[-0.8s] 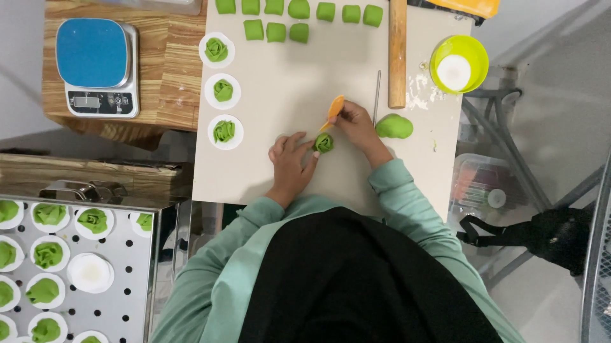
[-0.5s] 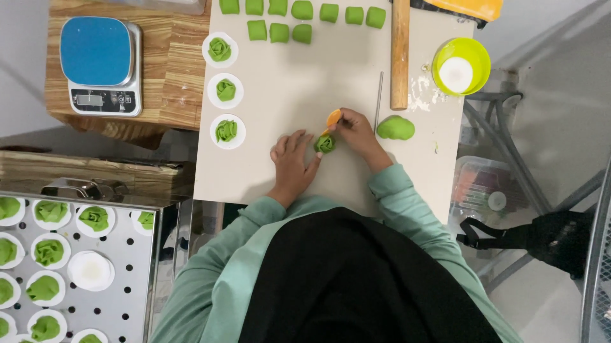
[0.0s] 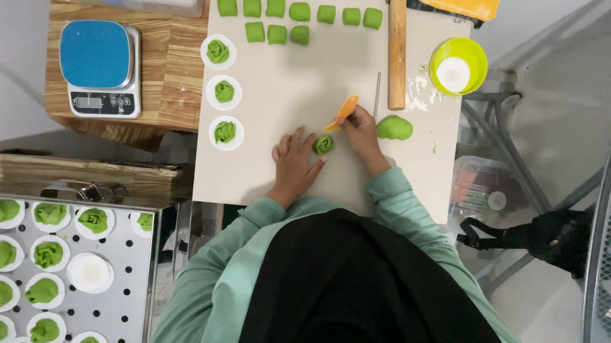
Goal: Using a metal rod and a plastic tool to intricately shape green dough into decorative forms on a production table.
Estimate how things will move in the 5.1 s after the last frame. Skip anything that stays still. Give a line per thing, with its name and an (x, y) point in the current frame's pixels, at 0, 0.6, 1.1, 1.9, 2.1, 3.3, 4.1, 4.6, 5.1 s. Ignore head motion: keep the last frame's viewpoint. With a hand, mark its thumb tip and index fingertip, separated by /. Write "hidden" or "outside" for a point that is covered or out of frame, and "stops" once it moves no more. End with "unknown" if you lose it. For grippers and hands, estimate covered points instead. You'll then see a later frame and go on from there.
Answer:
left hand: (327, 156)/(316, 136) (328, 157)/(318, 138) (324, 170)/(313, 149) (320, 176)/(317, 158) (322, 178)/(320, 162) (325, 153)/(318, 138) stops

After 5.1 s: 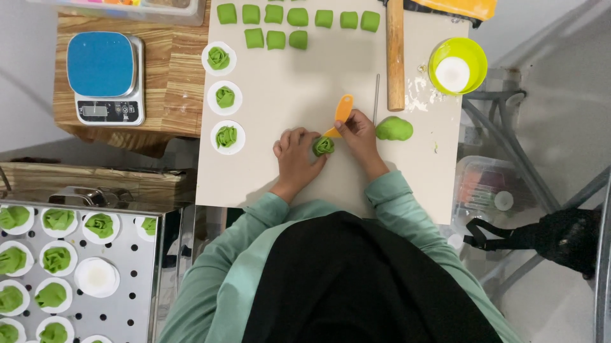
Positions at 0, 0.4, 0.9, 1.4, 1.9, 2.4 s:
orange plastic scraper tool: (342, 115) (347, 114) (362, 116) (366, 116) (356, 120) (355, 120)
thin metal rod: (377, 100) (377, 100) (358, 103) (355, 104) stops
right hand: (335, 120)/(339, 122) (341, 117)/(343, 118) (352, 118)/(379, 99) (358, 119)/(389, 99) (346, 123)/(383, 99) (349, 123)/(378, 99)

